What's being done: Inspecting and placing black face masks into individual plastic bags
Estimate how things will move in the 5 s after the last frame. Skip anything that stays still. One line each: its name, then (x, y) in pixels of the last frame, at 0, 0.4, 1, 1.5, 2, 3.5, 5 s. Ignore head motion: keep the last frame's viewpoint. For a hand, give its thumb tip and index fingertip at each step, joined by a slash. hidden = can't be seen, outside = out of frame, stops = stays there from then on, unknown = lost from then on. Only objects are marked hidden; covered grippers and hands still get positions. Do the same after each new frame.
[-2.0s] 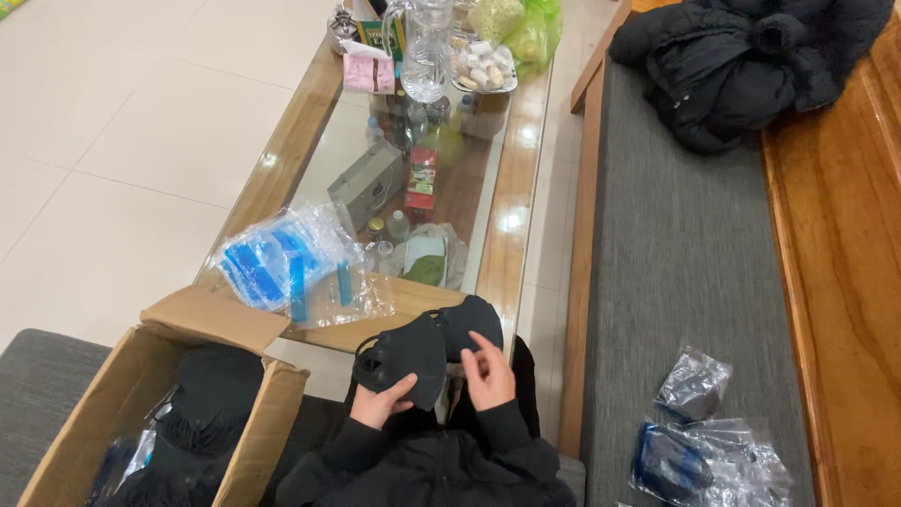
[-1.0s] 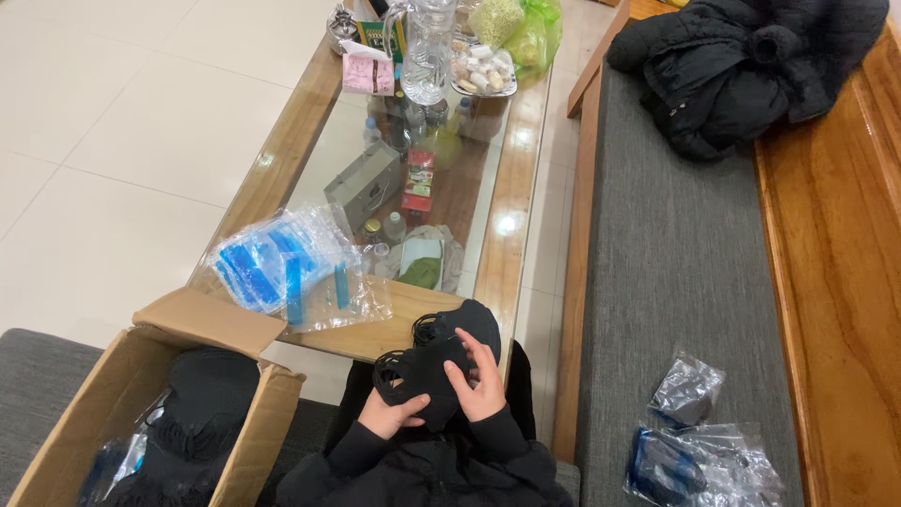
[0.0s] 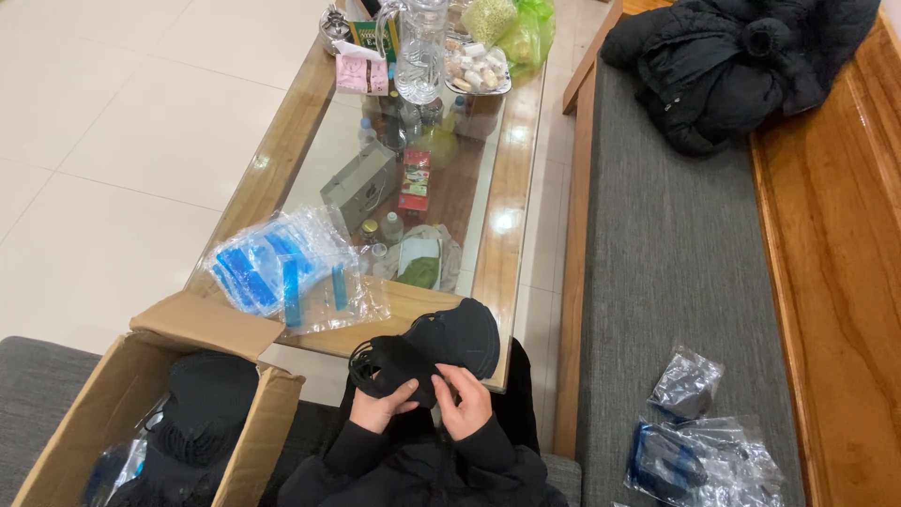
bunch of black face masks: (394, 369) (369, 355) (376, 356) (383, 359) (399, 361) (392, 370) (378, 360)
black face mask: (400, 366) (434, 350) (456, 335) (458, 334) (461, 333) (461, 333) hidden
black face mask: hidden hidden hidden hidden (399, 361) (398, 368) (455, 334)
left hand: (414, 381)/(409, 367) (385, 371)/(375, 360) (388, 372)/(377, 358) (394, 374)/(382, 357) (407, 375)/(399, 360) (412, 380)/(411, 368) (391, 377)/(381, 364)
right hand: (437, 378)/(435, 367) (457, 360)/(458, 350) (475, 350)/(481, 335) (477, 351)/(486, 333) (463, 352)/(469, 338) (431, 382)/(428, 371) (477, 351)/(487, 334)

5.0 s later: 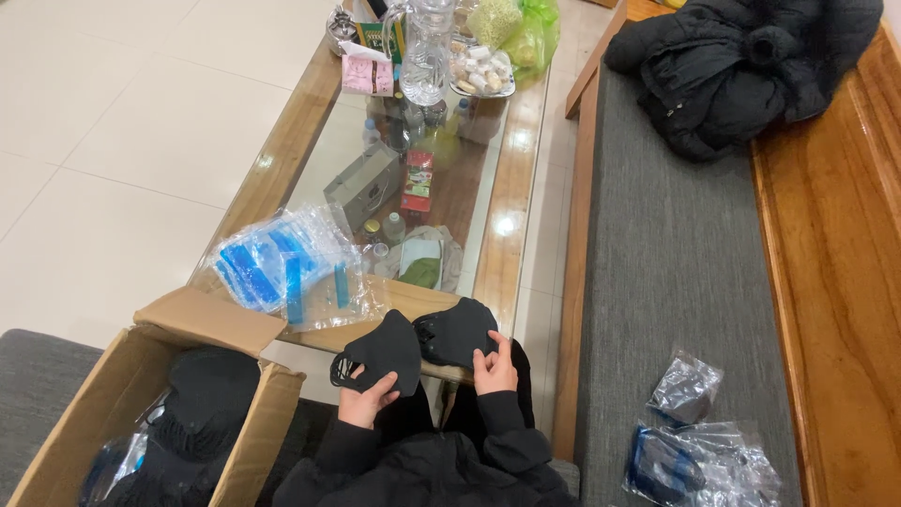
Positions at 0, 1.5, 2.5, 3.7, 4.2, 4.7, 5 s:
bunch of black face masks: (380, 356) (420, 386) (402, 365) (376, 356) (382, 355) (417, 374) (421, 379)
black face mask: hidden (419, 386) (412, 359) (455, 330) (456, 331) (465, 327) (465, 327)
left hand: (393, 373)/(383, 360) (429, 398)/(419, 382) (412, 382)/(388, 366) (388, 375)/(360, 366) (394, 375)/(374, 361) (425, 388)/(425, 371) (427, 394)/(422, 372)
right hand: (479, 350)/(488, 332) (450, 359)/(444, 346) (447, 360)/(449, 355) (476, 342)/(484, 323) (474, 345)/(490, 323) (436, 364)/(446, 332) (445, 357)/(448, 331)

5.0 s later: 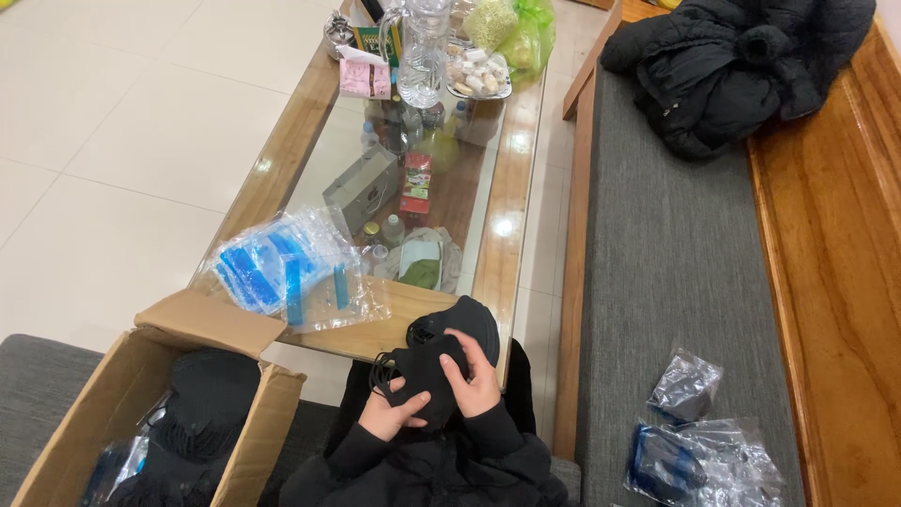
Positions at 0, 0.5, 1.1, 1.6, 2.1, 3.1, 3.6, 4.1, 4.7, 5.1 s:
bunch of black face masks: (421, 379) (417, 385) (399, 362) (362, 356) (367, 361) (411, 360) (424, 377) (421, 387) (404, 369) (362, 350)
black face mask: (421, 379) (417, 385) (403, 360) (457, 331) (461, 329) (464, 325) (464, 325) (464, 325) (464, 325) hidden
black face mask: hidden hidden hidden hidden hidden (412, 358) (424, 376) (421, 386) (407, 367) (456, 332)
left hand: (428, 394)/(422, 372) (428, 396)/(422, 377) (414, 379)/(411, 365) (381, 375)/(348, 372) (384, 381)/(358, 373) (413, 376)/(413, 368) (429, 395)/(419, 376) (430, 395)/(427, 380) (420, 384)/(412, 368) (375, 371)/(343, 369)
right hand: (444, 357)/(447, 331) (439, 360)/(443, 362) (428, 376)/(421, 368) (451, 362)/(448, 353) (480, 353)/(486, 343) (457, 353)/(460, 336) (447, 359)/(453, 329) (443, 362)/(443, 354) (440, 369)/(440, 360) (469, 347)/(475, 339)

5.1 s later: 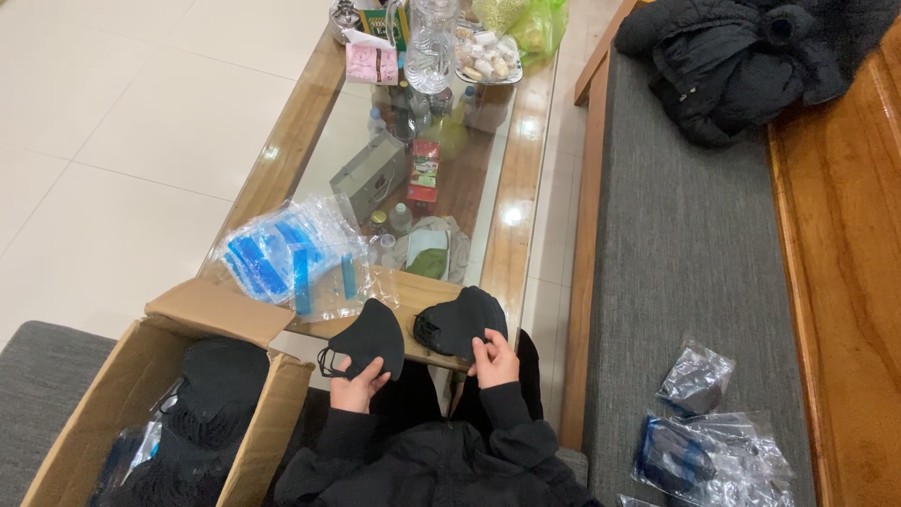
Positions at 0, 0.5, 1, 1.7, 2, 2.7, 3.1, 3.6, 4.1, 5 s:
bunch of black face masks: (367, 341) (382, 348) (389, 349) (416, 358) (427, 365) (419, 370) (411, 361) hidden hidden hidden
black face mask: hidden hidden hidden (416, 358) (427, 365) (419, 370) (414, 360) (462, 324) stops
left hand: (380, 362)/(348, 360) (391, 366)/(362, 361) (395, 368)/(367, 361) (418, 374)/(402, 361) (428, 382)/(430, 369) (427, 381)/(424, 370) (423, 377)/(421, 364) (388, 365)/(356, 363) (394, 369)/(363, 364) (397, 372)/(365, 366)
right hand: (475, 339)/(481, 331) (478, 340)/(490, 318) (480, 340)/(490, 317) (449, 348)/(455, 326) (443, 356)/(448, 328) (441, 357)/(447, 353) (445, 359)/(446, 351) (479, 337)/(490, 325) (481, 336)/(494, 317) (481, 338)/(497, 318)

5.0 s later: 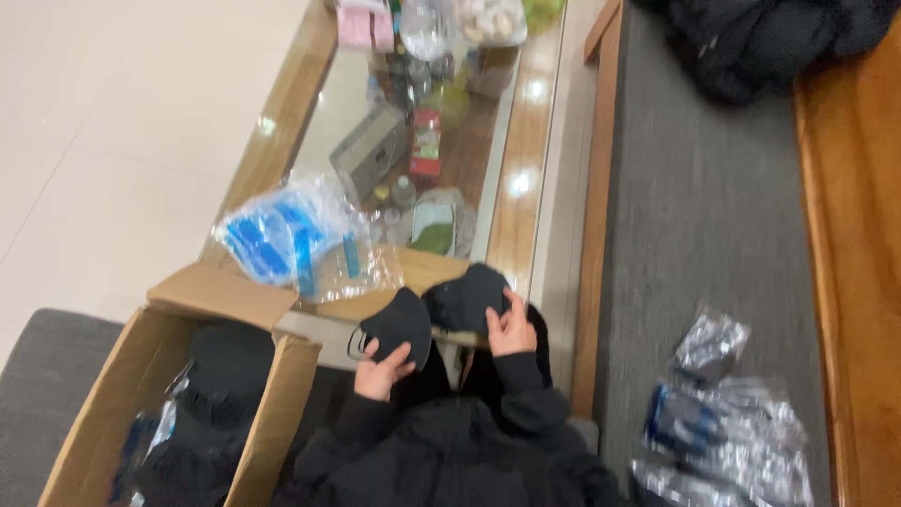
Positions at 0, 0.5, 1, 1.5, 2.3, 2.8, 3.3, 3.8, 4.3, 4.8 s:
stack of black face masks: (466, 300) (466, 300) (466, 300) (466, 300) (486, 301) (476, 304) stops
black face mask: (397, 328) (403, 329) (426, 331) (466, 298) hidden hidden hidden hidden hidden hidden
left hand: (406, 349)/(375, 343) (412, 349)/(383, 346) (418, 350)/(404, 338) (427, 345)/(426, 322) (470, 316)/(465, 275) (469, 313)/(466, 258) (474, 315)/(487, 281) (462, 317)/(483, 278) (470, 319)/(483, 282) (456, 319)/(486, 286)
right hand: (490, 313)/(505, 292) (466, 324)/(467, 315) (450, 330)/(449, 321) (490, 312)/(504, 288) (476, 322)/(509, 296) (472, 316)/(494, 279) (477, 320)/(487, 296) (484, 319)/(492, 291) stops

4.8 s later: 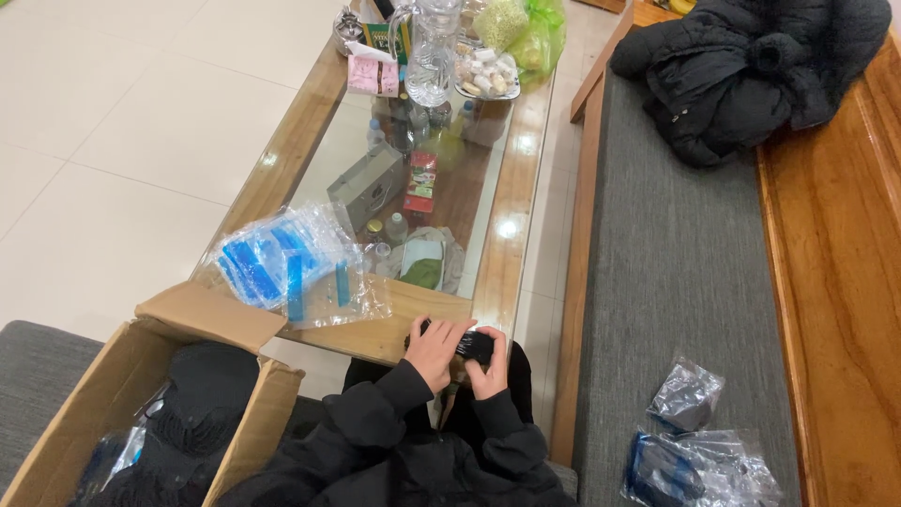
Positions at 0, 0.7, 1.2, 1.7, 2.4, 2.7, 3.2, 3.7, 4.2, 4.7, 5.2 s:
stack of black face masks: (466, 344) (467, 344) (470, 348) (471, 346) (449, 358) (449, 358) (450, 354) (466, 351) stops
clear plastic bag with blue stripes: (338, 290) (338, 290) (338, 290) (338, 290) (338, 290) (338, 290) (338, 290) (334, 289) (376, 297) (392, 304) (391, 302)
left hand: (442, 354)/(473, 322) (436, 358)/(475, 320) (437, 361)/(479, 320) (450, 358)/(467, 313) (457, 350)/(445, 318) (447, 324)/(448, 322) (438, 323)/(436, 318) (352, 295)/(331, 261) (427, 349)/(413, 317) (417, 324)/(413, 316) (413, 322)/(411, 316)
right hand: (471, 358)/(479, 327) (472, 360)/(475, 334) (471, 364)/(474, 339) (473, 356)/(481, 339) (453, 363)/(461, 347) (450, 360)/(469, 337) (448, 354)/(464, 354) (467, 353)/(480, 349) (465, 358)/(478, 349) (468, 353)/(485, 341) (465, 359)/(482, 347)

